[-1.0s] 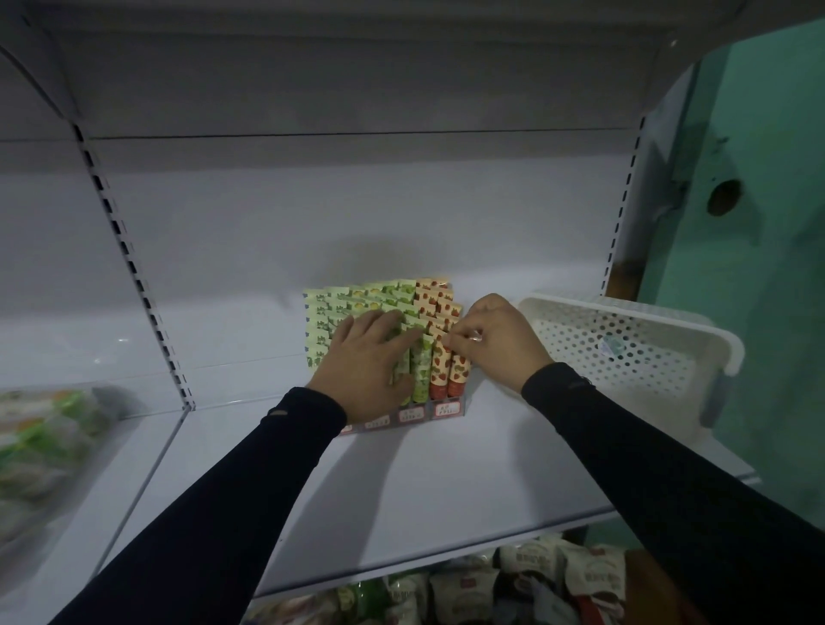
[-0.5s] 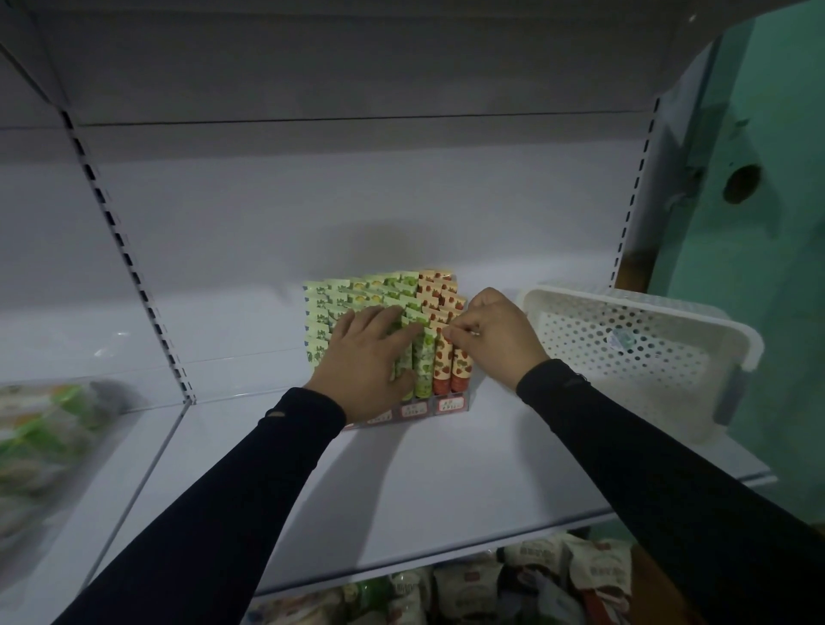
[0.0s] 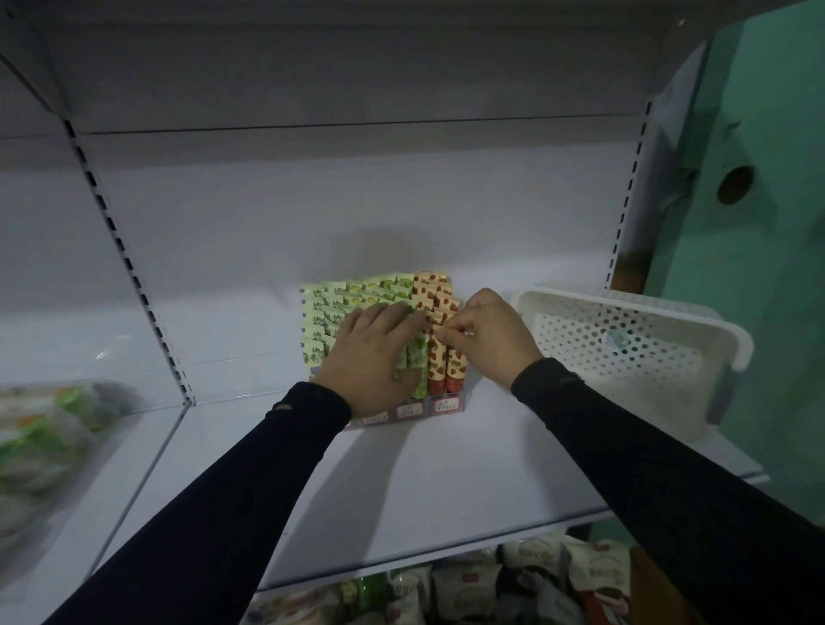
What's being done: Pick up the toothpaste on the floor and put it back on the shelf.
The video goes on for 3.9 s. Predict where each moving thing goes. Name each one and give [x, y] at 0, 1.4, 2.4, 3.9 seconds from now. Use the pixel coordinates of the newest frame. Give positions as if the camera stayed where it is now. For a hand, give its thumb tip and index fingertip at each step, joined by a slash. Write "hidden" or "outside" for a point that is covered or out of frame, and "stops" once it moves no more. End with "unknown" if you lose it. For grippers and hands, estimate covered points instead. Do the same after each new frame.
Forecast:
left hand: [419, 367]/[423, 313] [421, 364]/[433, 311] [419, 367]/[434, 307] [375, 379]/[387, 325]
right hand: [437, 325]/[440, 331] [453, 326]/[466, 346] [460, 315]/[465, 334] [417, 332]/[430, 349]

